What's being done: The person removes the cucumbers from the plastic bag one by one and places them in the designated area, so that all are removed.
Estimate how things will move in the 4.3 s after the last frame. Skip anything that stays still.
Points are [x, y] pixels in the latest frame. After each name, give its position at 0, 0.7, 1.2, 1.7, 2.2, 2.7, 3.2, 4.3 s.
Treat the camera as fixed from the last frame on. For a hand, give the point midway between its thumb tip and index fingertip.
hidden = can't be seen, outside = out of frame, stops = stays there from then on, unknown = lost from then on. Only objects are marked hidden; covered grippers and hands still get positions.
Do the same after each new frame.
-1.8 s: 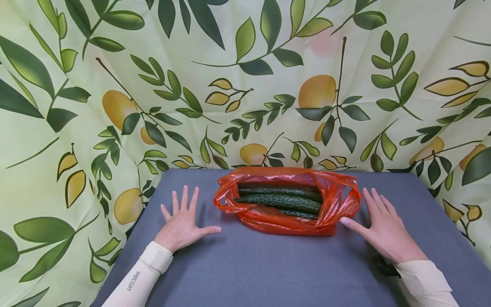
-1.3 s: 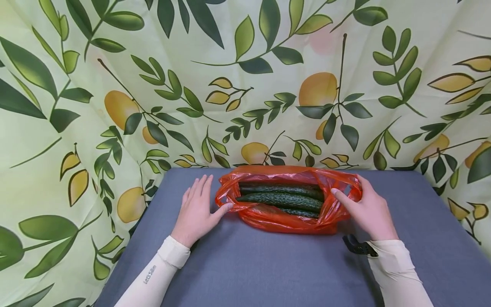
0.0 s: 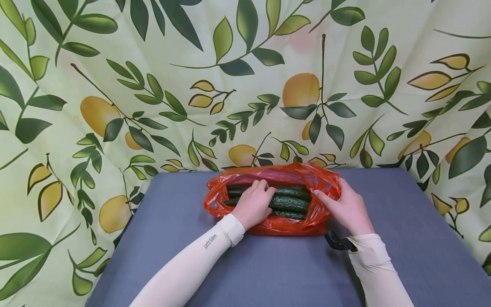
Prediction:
green cucumber: [270, 202] [270, 202] [269, 194] [280, 190] [296, 209] [279, 234] [258, 239] [256, 241]
left hand: [277, 201] [277, 201] [272, 195] [280, 189] [294, 206] [280, 233] [263, 242] [262, 244]

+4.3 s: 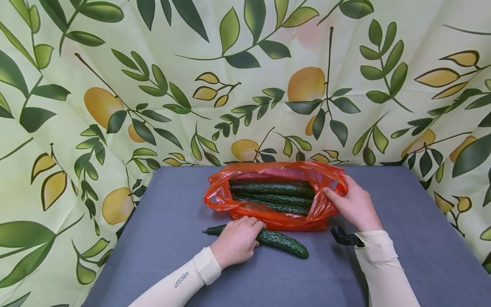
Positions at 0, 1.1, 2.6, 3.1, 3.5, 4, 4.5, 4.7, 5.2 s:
green cucumber: [271, 188] [271, 188] [271, 188] [289, 194] [285, 191] [280, 187] [290, 186] [296, 187] [307, 197]
left hand: [264, 238] [267, 232] [281, 191] [280, 191] [277, 189] [273, 184] [283, 181] [289, 181] [293, 191]

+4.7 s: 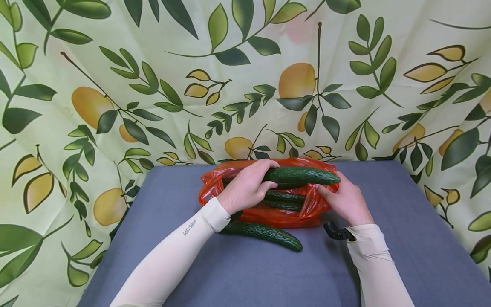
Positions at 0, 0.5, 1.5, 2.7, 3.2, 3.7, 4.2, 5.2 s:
green cucumber: [278, 177] [287, 185] [250, 226] [248, 247] [249, 245] [251, 242] stops
left hand: [281, 177] [284, 186] [251, 226] [252, 250] [252, 247] [254, 245] [263, 234] [273, 185]

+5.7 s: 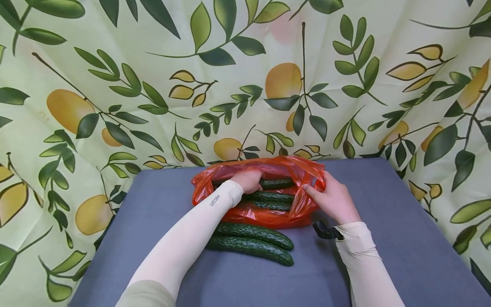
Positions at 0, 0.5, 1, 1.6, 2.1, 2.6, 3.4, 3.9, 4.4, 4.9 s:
green cucumber: [265, 184] [264, 184] [259, 185] [257, 189] [251, 187] [258, 183] [250, 231] [245, 260] [241, 267] [239, 265]
left hand: [265, 187] [262, 188] [261, 186] [261, 189] [262, 187] [274, 182] [257, 229] [251, 262] [249, 271] [247, 267]

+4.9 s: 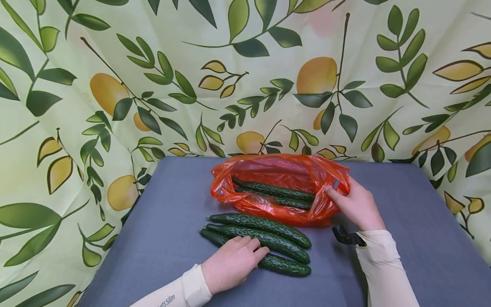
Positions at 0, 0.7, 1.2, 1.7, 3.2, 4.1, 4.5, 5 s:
green cucumber: [273, 190] [273, 190] [273, 190] [273, 190] [283, 192] [279, 187] [277, 192] [274, 187]
left hand: [264, 261] [260, 258] [263, 262] [284, 198] [281, 193] [274, 189] [274, 191] [269, 188]

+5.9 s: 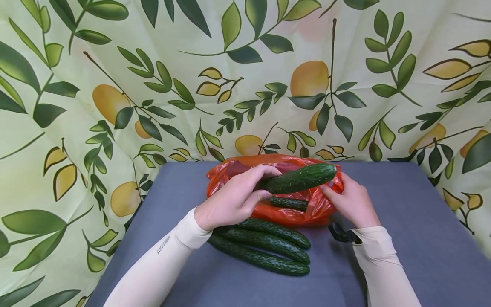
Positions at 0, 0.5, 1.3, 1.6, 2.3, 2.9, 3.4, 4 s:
green cucumber: [276, 184] [262, 218] [260, 227] stops
left hand: [278, 186] [258, 217] [258, 229] [257, 228] [263, 229] [280, 196] [285, 206] [285, 204]

